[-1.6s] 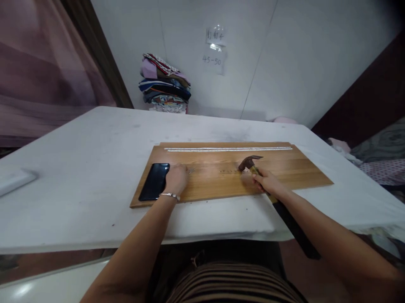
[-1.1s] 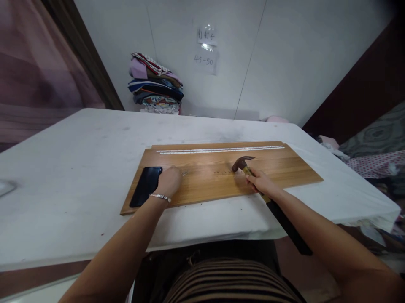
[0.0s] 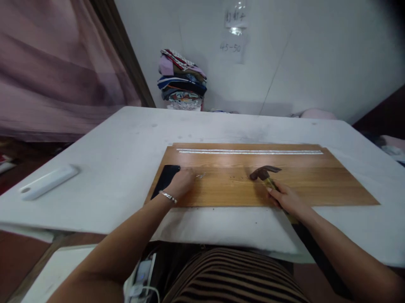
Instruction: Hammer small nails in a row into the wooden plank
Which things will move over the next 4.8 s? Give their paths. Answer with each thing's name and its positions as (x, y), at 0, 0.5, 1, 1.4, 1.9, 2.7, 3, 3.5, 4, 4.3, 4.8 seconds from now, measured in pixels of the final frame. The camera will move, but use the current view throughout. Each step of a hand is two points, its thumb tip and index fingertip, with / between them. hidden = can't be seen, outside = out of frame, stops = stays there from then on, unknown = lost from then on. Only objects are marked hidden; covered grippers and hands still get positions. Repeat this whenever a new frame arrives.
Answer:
small metal nail: hidden hidden hidden hidden hidden hidden hidden hidden (199, 174) (215, 179) (238, 181)
left hand: (189, 175)/(191, 178) (187, 178)/(188, 182) (190, 176)/(191, 178) (188, 179)/(189, 182) (187, 177)/(187, 181) (188, 179)/(190, 182) (189, 177)/(189, 180) (189, 175)/(188, 181) (196, 176)/(198, 176) (216, 179)/(214, 178) (237, 178)/(233, 183)
right hand: (264, 189)/(270, 193) (265, 187)/(269, 191) (266, 188)/(270, 192) (268, 188)/(272, 192) (265, 185)/(267, 185) (265, 187)/(269, 189) (266, 188)/(269, 189) (264, 187)/(267, 187) stops

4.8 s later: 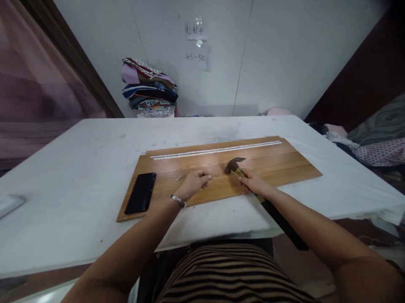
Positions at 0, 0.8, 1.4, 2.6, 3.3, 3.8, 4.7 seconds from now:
claw hammer with black handle: (235, 167) (252, 165) (253, 166) (241, 164) stops
small metal nail: (211, 177) (230, 167) (232, 168) (231, 173) stops
left hand: (213, 176)/(210, 181) (228, 168)/(229, 170) (229, 169)/(231, 173) (174, 169)/(175, 170) (176, 168)/(177, 172) stops
right hand: (236, 179)/(240, 178) (252, 177)/(252, 174) (252, 178)/(255, 177) (241, 176)/(242, 174) stops

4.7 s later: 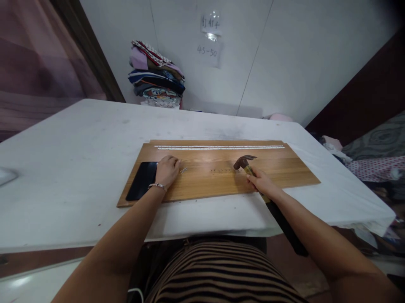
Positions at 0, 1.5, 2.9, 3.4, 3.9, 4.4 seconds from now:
claw hammer with black handle: (245, 165) (244, 164) (228, 153) (232, 157) stops
left hand: (179, 160)/(180, 164) (180, 160)/(180, 164) (227, 157)/(224, 161) (230, 162)/(226, 164) stops
right hand: (244, 176)/(246, 173) (244, 176)/(245, 173) (268, 163)/(270, 159) (266, 164)/(269, 165) stops

